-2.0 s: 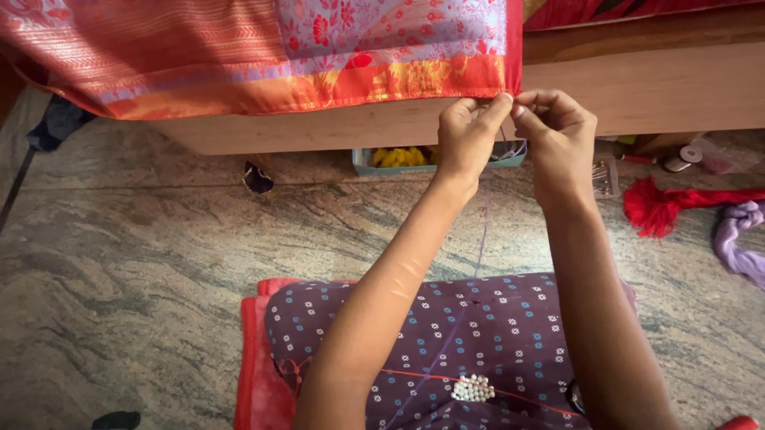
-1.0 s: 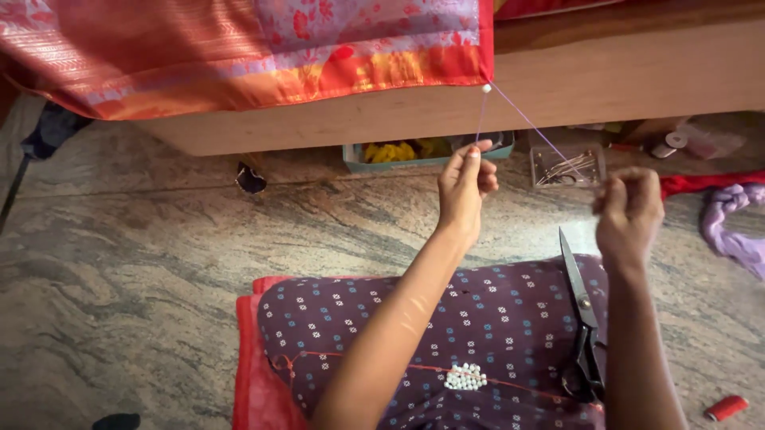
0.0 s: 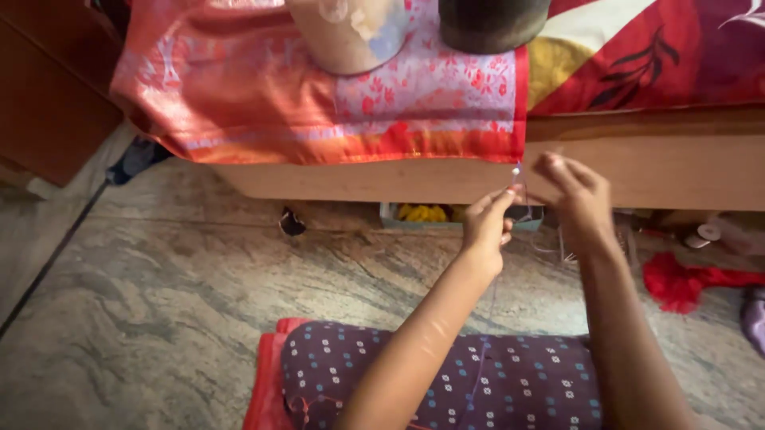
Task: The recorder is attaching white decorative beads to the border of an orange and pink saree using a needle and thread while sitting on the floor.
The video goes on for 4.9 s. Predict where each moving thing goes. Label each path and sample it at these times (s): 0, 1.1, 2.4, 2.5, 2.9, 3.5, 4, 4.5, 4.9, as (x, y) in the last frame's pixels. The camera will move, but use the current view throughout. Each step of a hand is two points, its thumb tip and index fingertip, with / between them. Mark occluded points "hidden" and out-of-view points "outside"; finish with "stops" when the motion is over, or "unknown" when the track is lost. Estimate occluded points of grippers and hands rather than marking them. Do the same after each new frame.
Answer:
needle with purple thread: (524, 197) (613, 227) (609, 234) (607, 235) (594, 222) (527, 179) (533, 187) (533, 203) (534, 221)
left hand: (514, 193)/(519, 190) (518, 180)/(522, 178) (517, 170)/(521, 168) (516, 171)/(518, 168) (516, 172)/(515, 174) (520, 181)/(515, 179) (524, 187)/(521, 185) (521, 183)/(520, 182) (513, 183)/(516, 178)
right hand: (556, 162)/(543, 158) (731, 301)/(733, 307) outside outside outside (585, 171)/(584, 168) (544, 163)/(545, 166) (541, 167)/(540, 166) (544, 214)/(544, 213)

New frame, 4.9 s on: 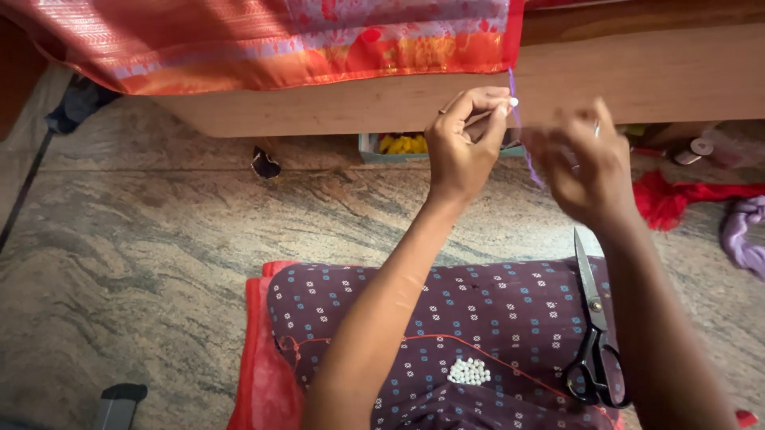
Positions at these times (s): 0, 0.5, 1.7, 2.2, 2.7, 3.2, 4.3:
needle with purple thread: (525, 149) (543, 148) (546, 124) (622, 168) (524, 133) (517, 153) (500, 119)
white bead: (513, 102) (504, 108) (521, 110) (521, 115) (516, 112) (514, 95) (514, 90)
left hand: (502, 106)/(505, 100) (492, 114)/(495, 111) (507, 118)/(510, 120) (506, 122)/(508, 125) (505, 121)/(507, 124) (509, 103)/(509, 106) (481, 79)/(492, 93)

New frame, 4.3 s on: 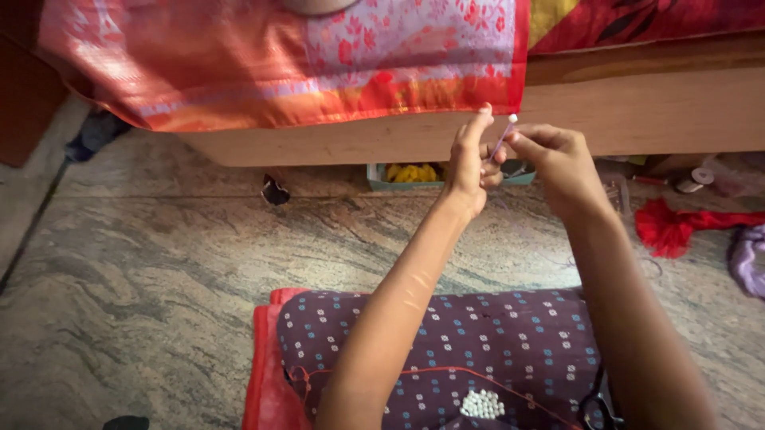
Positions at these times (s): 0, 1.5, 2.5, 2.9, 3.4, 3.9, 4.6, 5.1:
needle with purple thread: (500, 146) (515, 201) (519, 205) (511, 165) (501, 156) (488, 207) (487, 216) (491, 220)
white bead: (513, 118) hidden (530, 110) (519, 130) stops
left hand: (481, 108)/(492, 121) (532, 118)/(533, 119) (530, 114)/(536, 111) (495, 154)/(498, 149) (490, 152)/(484, 157) (491, 153)/(492, 159) stops
right hand: (519, 136)/(510, 134) (546, 117)/(552, 112) (534, 129)/(542, 106) (533, 145)/(533, 143) (535, 143)/(526, 146) stops

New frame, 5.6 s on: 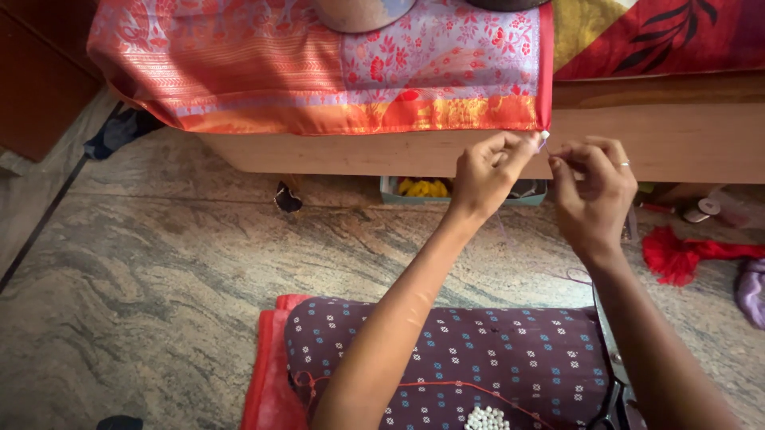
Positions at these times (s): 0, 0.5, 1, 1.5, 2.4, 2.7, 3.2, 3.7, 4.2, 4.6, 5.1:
black-handled scissors: (614, 364) (614, 364) (614, 364) (614, 364) (614, 364) (614, 364) (614, 364) (614, 364) (646, 378) (650, 374) (671, 221)
needle with purple thread: (522, 209) (527, 219) (517, 216) (522, 222) (496, 223) (520, 215) (537, 254) (536, 230) (525, 223) (513, 227) (521, 219)
left hand: (530, 144)/(533, 151) (562, 138)/(558, 145) (560, 131)/(561, 127) (547, 124)/(545, 124) (517, 147)/(515, 148) (527, 158)/(525, 164) (533, 141)/(538, 140) (509, 141)/(509, 138) (501, 135)/(505, 132) (499, 140)/(504, 139) (503, 142)/(508, 143)
right hand: (558, 158)/(559, 155) (572, 149)/(573, 145) (588, 136)/(592, 133) (551, 138)/(559, 137) (567, 143)/(560, 146) (560, 140)/(551, 142) (545, 144)/(539, 146) (527, 335)/(538, 331) (585, 409)/(604, 396) (620, 401)/(610, 401) (620, 269)/(666, 268)

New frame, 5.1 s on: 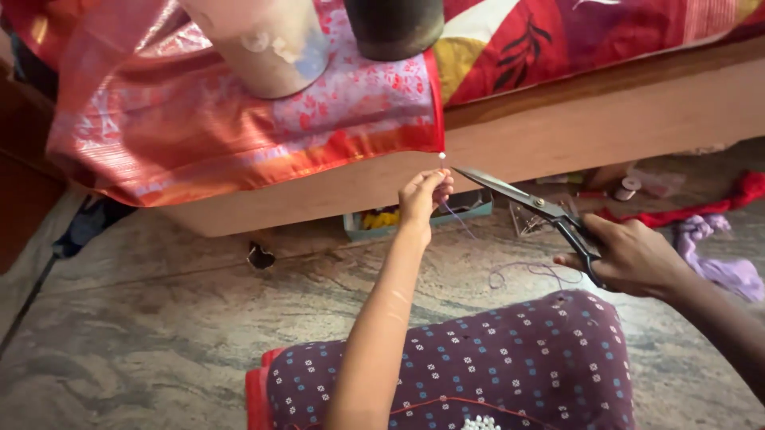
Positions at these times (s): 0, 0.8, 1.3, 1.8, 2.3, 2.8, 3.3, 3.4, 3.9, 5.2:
black-handled scissors: (550, 211) (532, 200) (566, 339) (556, 368) (564, 380) (502, 362) stops
needle with purple thread: (472, 235) (462, 246) (445, 258) (467, 260) (468, 259) (413, 256) (421, 290) (434, 278) (443, 239) (398, 361)
left hand: (440, 173)/(445, 173) (430, 181)/(434, 183) (441, 171)/(433, 182) (443, 165)/(442, 166) (451, 178)/(462, 163) (336, 190)/(344, 186) (332, 297)/(313, 293) (404, 259)/(391, 253) (343, 238)/(333, 228) (463, 413)/(465, 401)
right hand: (559, 260)/(596, 251) (561, 238)/(575, 216) (588, 373)/(606, 368) (589, 415)/(594, 391) (620, 416)/(612, 397) (467, 302)/(461, 265) (476, 271)/(475, 269) (464, 264)/(463, 259) (554, 238)/(553, 235) (535, 284)/(539, 282)

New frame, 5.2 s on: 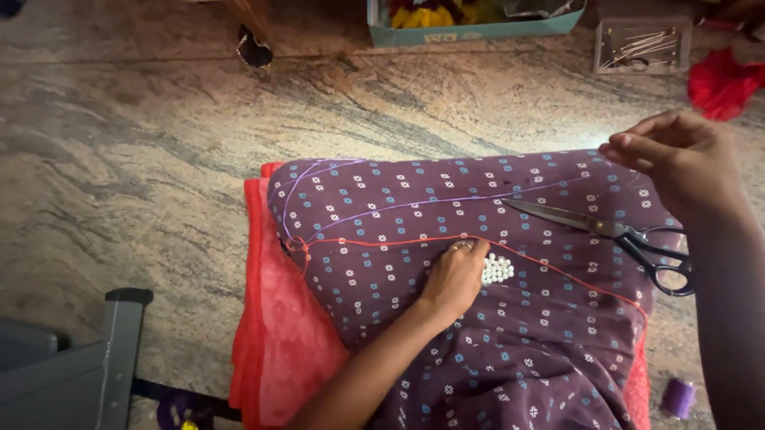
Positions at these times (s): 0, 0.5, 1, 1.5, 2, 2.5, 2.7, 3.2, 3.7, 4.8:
needle with purple thread: (418, 204) (397, 211) (456, 211) (458, 212) (514, 158) (499, 147) (496, 142) (582, 1) outside outside
white bead: hidden (484, 159) (490, 85) (494, 84) (502, 75) (522, 38) (528, 29) (540, 9) outside (509, 21)
left hand: (478, 263)/(483, 252) (478, 166)/(488, 154) (480, 89)/(496, 75) (485, 88)/(500, 62) (500, 70)/(496, 15) (516, 39)/outside (521, 37)/outside (525, 8)/outside outside outside
right hand: (630, 137)/(636, 134) (565, 143)/(559, 131) (516, 104)/(516, 98) (520, 100)/(520, 98) (514, 79)/(505, 64) (531, 42)/(538, 21) (538, 34)/(534, 27) outside outside outside

